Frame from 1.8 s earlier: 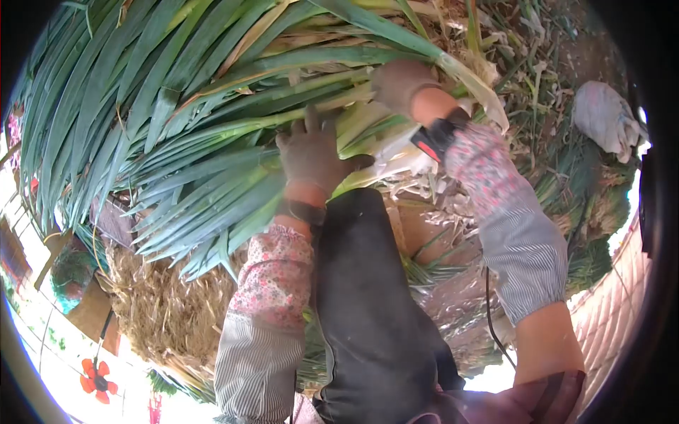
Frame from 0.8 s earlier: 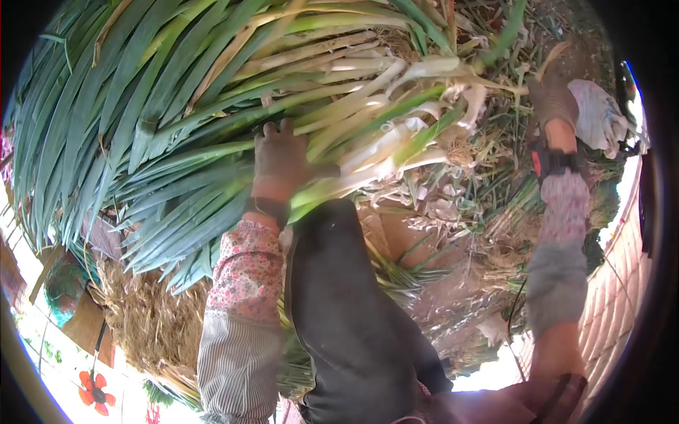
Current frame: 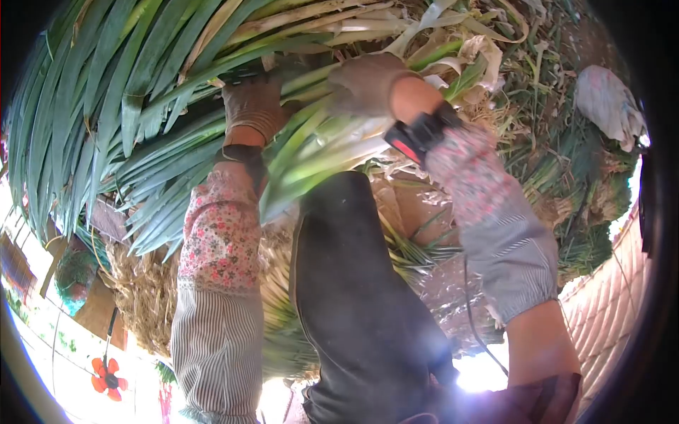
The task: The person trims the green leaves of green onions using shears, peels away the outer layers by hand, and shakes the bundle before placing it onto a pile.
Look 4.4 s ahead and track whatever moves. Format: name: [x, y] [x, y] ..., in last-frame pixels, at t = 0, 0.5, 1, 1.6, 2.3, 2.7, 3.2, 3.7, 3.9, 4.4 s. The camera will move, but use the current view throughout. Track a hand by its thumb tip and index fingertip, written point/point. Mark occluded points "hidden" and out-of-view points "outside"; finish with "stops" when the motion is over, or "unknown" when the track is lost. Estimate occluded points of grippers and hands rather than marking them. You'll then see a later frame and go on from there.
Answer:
bunch of thick green onions with roots: [278, 138] [289, 133] [285, 136] [304, 134] [301, 134] [303, 132] [302, 134] [307, 135] [316, 137] [310, 146]
left hand: [300, 111]/[282, 81] [308, 144]/[282, 82] [312, 131]/[286, 81] [314, 142]/[282, 78] [313, 142]/[281, 79] [316, 143]/[279, 81] [323, 141]/[297, 87] [332, 147]/[307, 103] [333, 162]/[308, 112] [319, 155]/[307, 108]
right hand: [346, 96]/[337, 86] [562, 67]/[561, 52] [376, 99]/[367, 91] [426, 110]/[410, 75] [449, 71]/[443, 58] [536, 101]/[547, 84] [352, 179]/[362, 154] [345, 162]/[341, 147] [348, 171]/[347, 152] [336, 171]/[336, 140]

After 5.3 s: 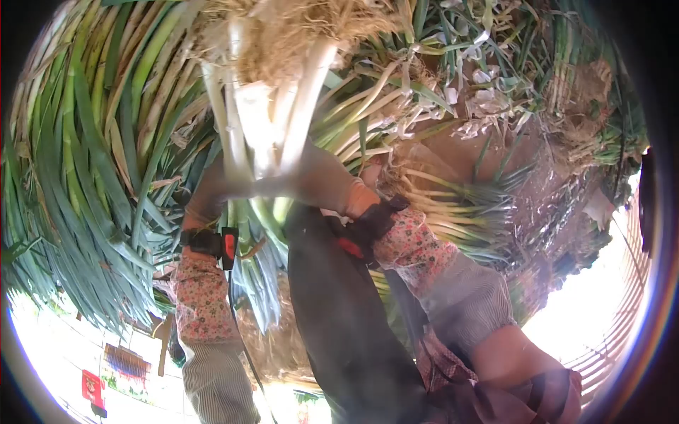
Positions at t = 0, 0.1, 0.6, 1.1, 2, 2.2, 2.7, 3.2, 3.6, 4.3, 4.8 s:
bunch of thick green onions with roots: [260, 189] [260, 188] [258, 196] outside outside outside outside outside outside outside outside
left hand: [249, 181]/[247, 149] [252, 189]/[249, 152] [252, 195]/[244, 160] outside/[59, 364] outside/[501, 414] outside/[442, 390] outside outside outside outside outside
right hand: [260, 195]/[274, 132] [264, 191]/[277, 129] [266, 195]/[269, 171] unknown

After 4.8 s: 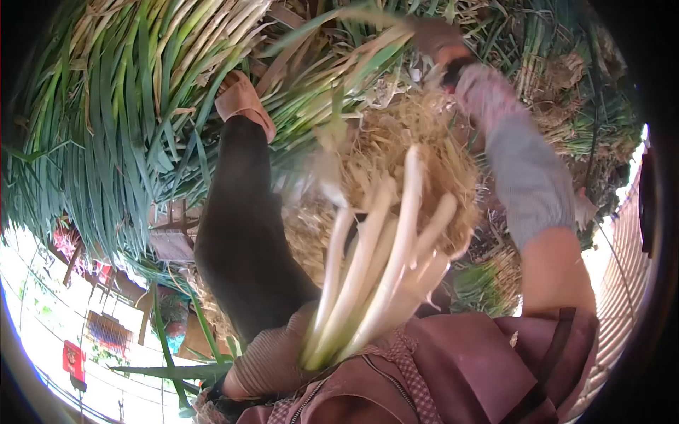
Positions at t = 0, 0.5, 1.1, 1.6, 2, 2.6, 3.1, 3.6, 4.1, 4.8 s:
bunch of thick green onions with roots: [331, 344] [338, 338] [339, 329] [340, 343] [339, 340] [348, 342] [351, 339] [348, 335] [429, 321] [453, 322]
left hand: [340, 352]/[309, 293] [349, 369]/[316, 301] [358, 372]/[322, 296] [356, 374]/[323, 295] [354, 374]/[321, 293] [364, 371]/[325, 292] [355, 364]/[323, 287] [327, 361]/[303, 278] [404, 337]/[386, 263] [431, 334]/[419, 287]
right hand: [419, 35]/[419, 30] [337, 188]/[363, 162] [417, 118]/[429, 93] [490, 140]/[501, 132] [447, 150]/[465, 130] [479, 72]/[484, 68] [489, 93]/[484, 92] [432, 156]/[429, 146] [439, 259]/[426, 233] [427, 316]/[428, 281]

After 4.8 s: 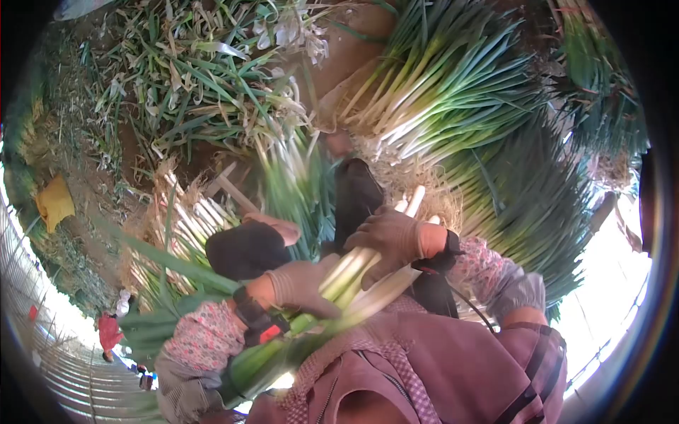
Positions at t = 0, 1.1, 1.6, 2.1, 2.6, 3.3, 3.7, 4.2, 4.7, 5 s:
bunch of thick green onions with roots: [324, 302] [294, 192] [321, 193] [365, 176] [458, 136] [370, 123] stops
bunch of green onions with loose skins: [295, 175] [295, 175] [295, 175] [295, 175] [295, 175] [295, 175] [295, 175] [300, 182] [312, 178] [310, 180]
left hand: [335, 317]/[337, 263] [313, 198]/[315, 189] [315, 210]/[330, 207] [371, 250]/[366, 211] [427, 166]/[424, 139] [321, 227]/[313, 223] [300, 215]/[291, 212] [291, 190]/[272, 189] [294, 191]/[283, 192] [289, 184]/[281, 181]
right hand: [370, 285]/[352, 246] [344, 205]/[350, 183] [336, 217]/[334, 207] [400, 255]/[394, 213] [438, 157]/[442, 149] [415, 167]/[416, 161] [347, 183]/[349, 176] [279, 163]/[285, 163] [301, 154]/[305, 155] [302, 171]/[306, 169]

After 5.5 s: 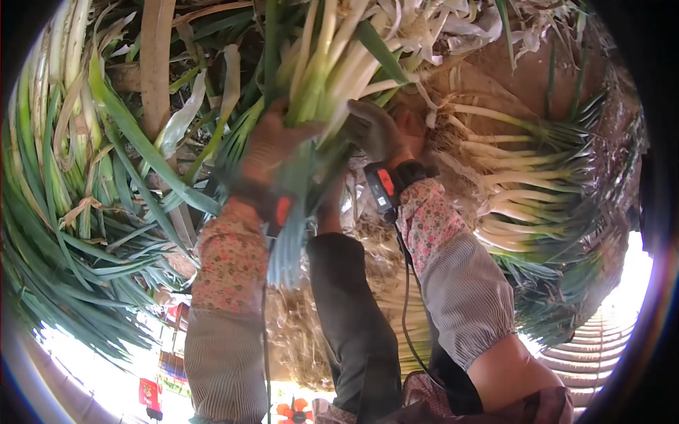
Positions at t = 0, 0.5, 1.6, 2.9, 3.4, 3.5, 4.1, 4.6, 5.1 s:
bunch of green onions with loose skins: [313, 117] [301, 119] [276, 122] [307, 99] [315, 112] [307, 118] [326, 136] [340, 177] [353, 191]
left hand: [320, 127]/[301, 103] [270, 84]/[259, 75] [334, 134]/[295, 106] [316, 136]/[298, 107] [315, 135]/[289, 103] [312, 133]/[281, 103] [316, 132]/[331, 101] [348, 178]/[355, 149] [333, 191]/[348, 170]
right hand: [350, 104]/[345, 100] [348, 99]/[357, 88] [272, 39]/[248, 34] outside outside [365, 36]/[310, 26] [386, 89]/[349, 58] [399, 167]/[369, 98] [592, 133]/[558, 88]

